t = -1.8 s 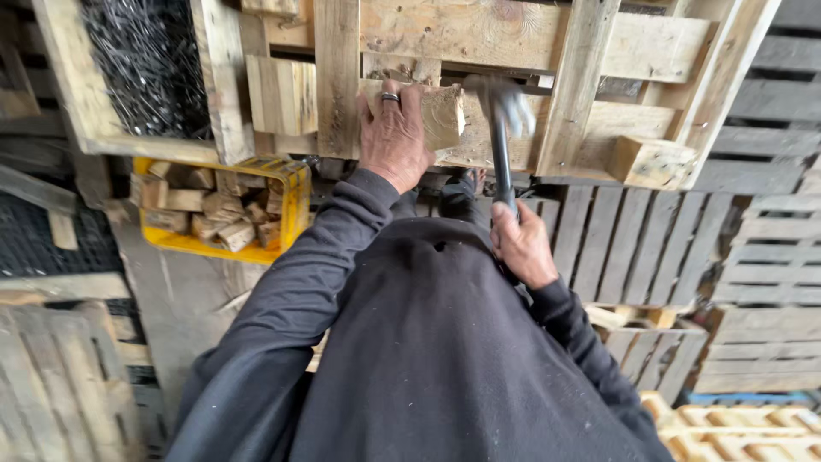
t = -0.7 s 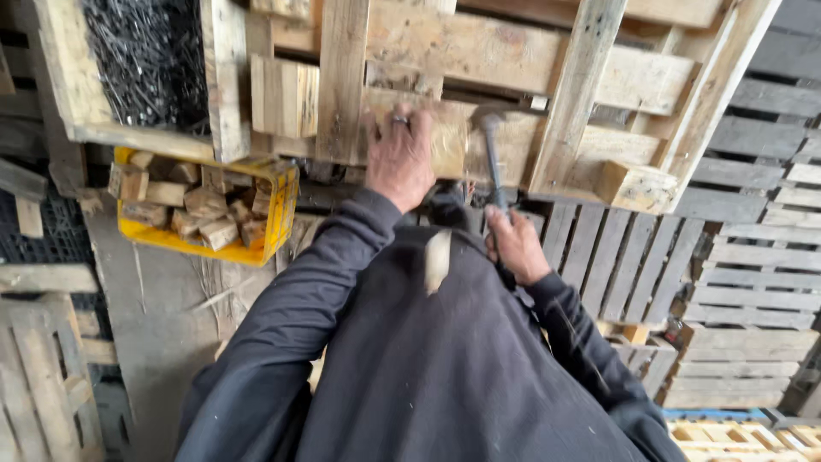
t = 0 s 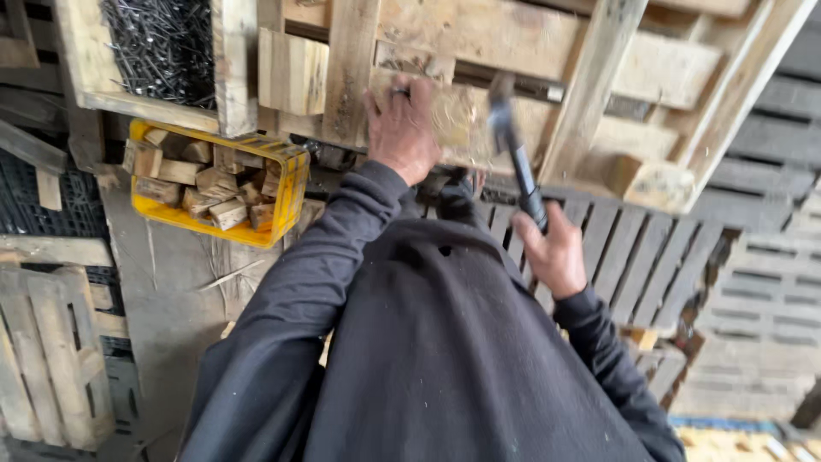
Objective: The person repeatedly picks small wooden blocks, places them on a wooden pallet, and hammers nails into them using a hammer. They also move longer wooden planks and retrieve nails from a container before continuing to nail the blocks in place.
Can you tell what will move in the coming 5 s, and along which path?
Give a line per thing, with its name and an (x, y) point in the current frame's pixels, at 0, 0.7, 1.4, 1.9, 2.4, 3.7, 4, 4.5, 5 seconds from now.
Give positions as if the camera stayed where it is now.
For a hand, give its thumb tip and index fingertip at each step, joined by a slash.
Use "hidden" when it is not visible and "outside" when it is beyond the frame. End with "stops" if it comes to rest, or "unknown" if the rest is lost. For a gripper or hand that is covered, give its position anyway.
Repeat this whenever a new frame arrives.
claw hammer: (518, 157) (644, 176) (575, 170) (531, 150) (531, 148) (692, 201) (500, 142) (622, 228) (708, 241)
wooden block with small dark stamp: (434, 115) (436, 112) (433, 107) (433, 89) (438, 104) (453, 81) (448, 79) (452, 75) (452, 68)
left hand: (426, 134)/(422, 85) (443, 143)/(423, 85) (442, 139)/(421, 82) (453, 134)/(429, 58) (446, 136)/(408, 97) (460, 120)/(413, 70) (460, 117)/(411, 65) (460, 114)/(414, 70) (459, 109)/(412, 69)
right hand: (518, 218)/(531, 223) (570, 234)/(568, 219) (529, 210)/(533, 206) (526, 193)/(531, 202) (518, 194)/(520, 201) (705, 263)/(625, 201) (510, 180)/(508, 185) (532, 212)/(529, 202) (572, 220)/(557, 205)

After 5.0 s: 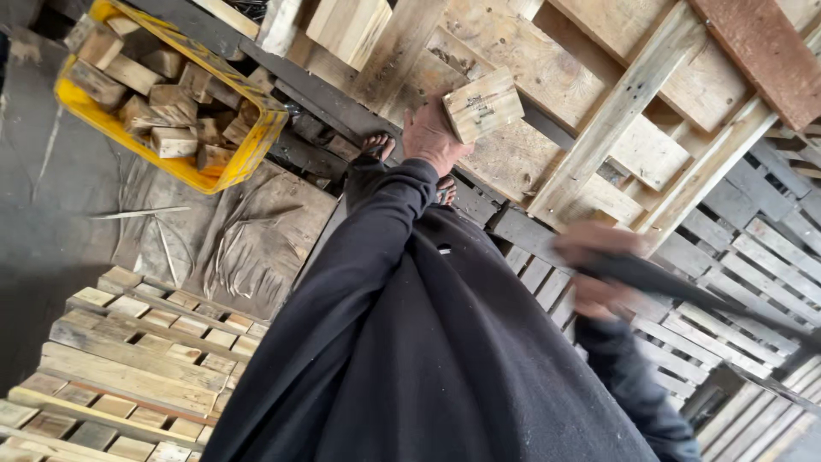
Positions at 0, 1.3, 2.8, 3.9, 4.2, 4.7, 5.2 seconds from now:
claw hammer: (686, 290) (529, 125) (527, 184) (518, 191) (524, 174) (526, 171) (668, 210)
wooden block with small dark stamp: (482, 107) (483, 95) (455, 46) outside stops
weathered brown wooden block: hidden hidden outside outside outside outside (483, 101)
left hand: (474, 142)/(448, 93) (480, 128)/(452, 83) (420, 43)/(443, 64) outside outside (410, 10)/(409, 12) (469, 144)/(447, 86)
right hand: (586, 250)/(567, 239) (542, 193)/(537, 211) (512, 213)/(505, 231) (499, 210)/(489, 223) (505, 196)/(498, 211) (506, 193)/(501, 210) (620, 243)/(599, 222)

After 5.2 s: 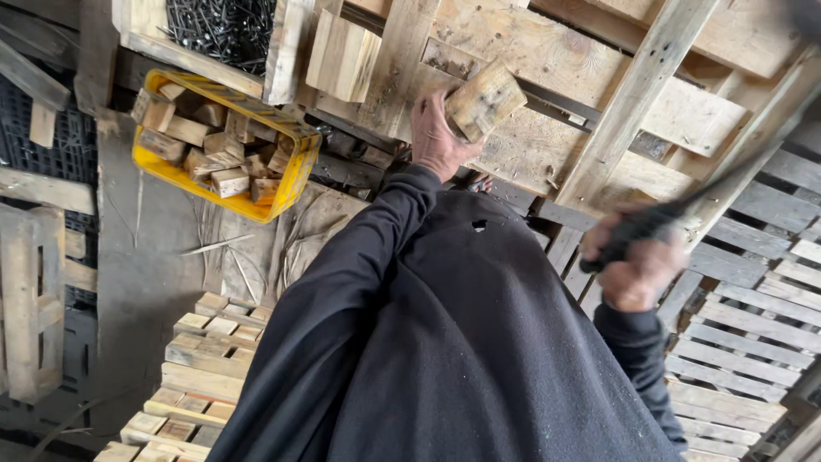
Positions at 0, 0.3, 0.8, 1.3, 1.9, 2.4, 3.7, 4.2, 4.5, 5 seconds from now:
claw hammer: (699, 193) (577, 178) (623, 226) (717, 345) (733, 242) (548, 154) (535, 178) (526, 185) (518, 183) (687, 210)
weathered brown wooden block: (485, 101) (488, 101) (491, 96) (501, 88) (504, 87) (508, 85) hidden outside outside hidden
pale wooden block with nail stains: hidden hidden hidden hidden hidden hidden outside (471, 87) (507, 86) (475, 124)
left hand: (484, 141)/(450, 89) (489, 141)/(457, 90) (490, 144)/(458, 86) (501, 135)/(468, 81) (503, 136)/(466, 79) (509, 131)/(477, 67) outside (451, 112)/(451, 33) (493, 127)/(435, 55) (480, 153)/(455, 94)
right hand: (647, 235)/(624, 213) (539, 218)/(549, 230) (561, 228)/(557, 214) (632, 305)/(599, 246) (615, 205)/(604, 188) (545, 211)/(544, 217) (514, 205)/(511, 218) (509, 219)/(511, 231) (510, 225)/(517, 235) (608, 266)/(603, 263)

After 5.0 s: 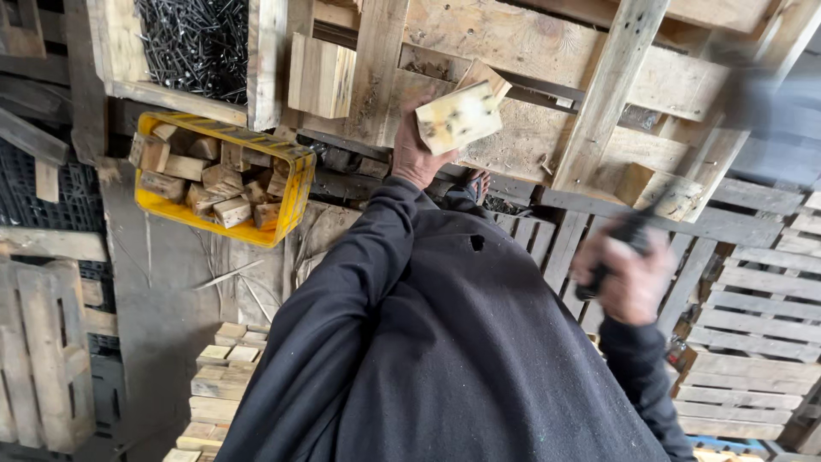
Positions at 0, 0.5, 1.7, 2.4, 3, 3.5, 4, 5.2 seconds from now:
claw hammer: (680, 173) (551, 163) (499, 142) (527, 175) (690, 325) (647, 271) (656, 146) (535, 142)
pale wooden block with nail stains: (458, 118) (466, 115) (407, 88) (440, 95) (462, 89) (466, 89) (465, 87) (377, 50)
left hand: (467, 146)/(434, 91) (468, 146)/(444, 106) (420, 118)/(384, 106) (456, 134)/(405, 95) (463, 136)/(417, 58) (463, 124)/(428, 73) (459, 133)/(430, 75) (378, 83)/(337, 50)
right hand: (608, 241)/(604, 238) (536, 212)/(540, 220) (506, 191)/(513, 198) (525, 213)/(528, 231) (665, 326)/(622, 289) (635, 288)/(570, 216) (569, 205)/(561, 199) (532, 184)/(538, 198)

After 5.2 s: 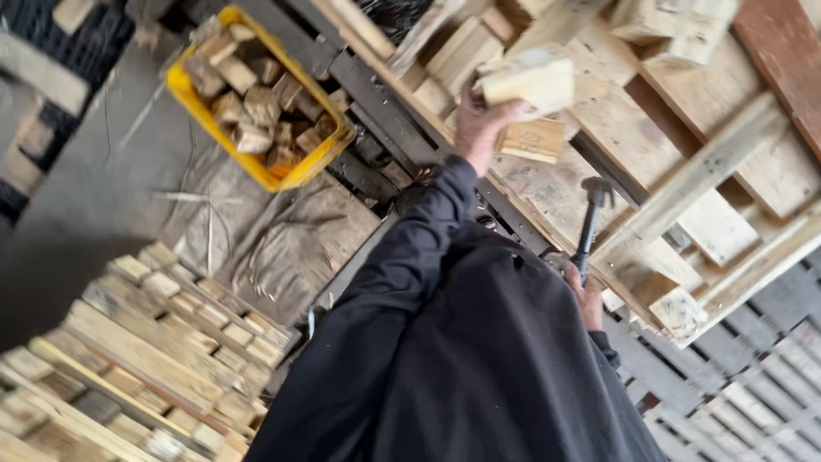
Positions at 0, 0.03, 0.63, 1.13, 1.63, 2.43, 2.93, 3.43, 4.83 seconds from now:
claw hammer: (588, 228) (584, 230) (543, 248) (528, 249) (545, 239) (561, 234) outside (790, 233) (587, 231)
pale wooden block with nail stains: (527, 83) (524, 78) outside outside stops
pale squarish wooden block: hidden hidden hidden hidden outside (508, 133) (535, 128) (537, 135) (528, 138)
left hand: (521, 107)/(491, 66) (519, 100)/(491, 62) outside outside outside (501, 169)/(488, 103) (525, 164)/(518, 106) (522, 171)/(512, 108) (506, 108)/(507, 131)
right hand: (570, 261)/(564, 277) (564, 261)/(559, 277) (518, 260)/(515, 270) (504, 261)/(512, 276) (527, 259)/(534, 262) (550, 275)/(555, 278) (793, 351)/(736, 291) (725, 270)/(697, 254) (571, 279)/(565, 284)

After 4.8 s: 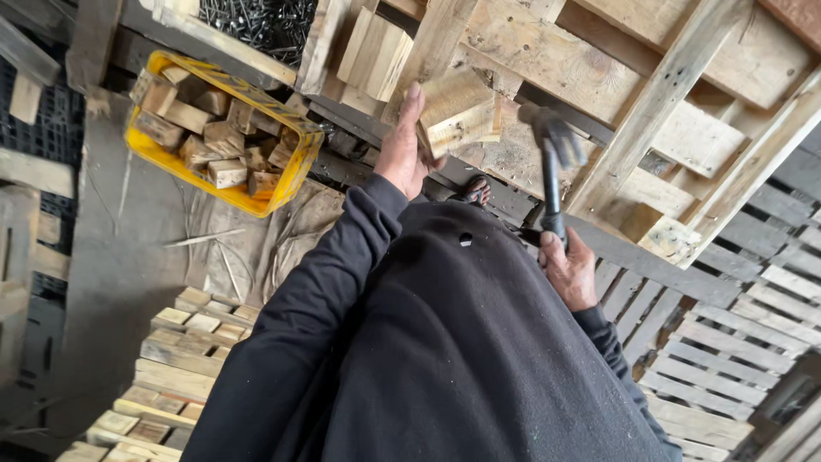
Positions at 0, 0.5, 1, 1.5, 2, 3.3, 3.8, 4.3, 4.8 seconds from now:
claw hammer: (552, 177) (690, 199) (716, 279) (666, 186) (527, 188) (623, 69) hidden hidden hidden
orange-brown block stamped QX2 4201: (494, 122) (494, 122) (494, 122) (494, 122) (494, 122) (494, 122) (494, 122) (501, 167) (494, 158)
pale squarish wooden block: (455, 110) (469, 107) (477, 106) (475, 110) (479, 75) outside (493, 60) (483, 65) (442, 143)
left hand: (418, 92)/(438, 105) (419, 88)/(451, 127) (473, 147)/(444, 90) (473, 155)/(444, 99) (477, 115)/(451, 69) outside (477, 82)/(509, 17) (478, 94)/(505, 33) (430, 165)/(455, 115)
right hand: (545, 231)/(544, 235) (617, 259)/(595, 241) (681, 319)/(639, 247) (575, 224)/(564, 219) (519, 234)/(515, 238) (612, 128)/(635, 115) unknown

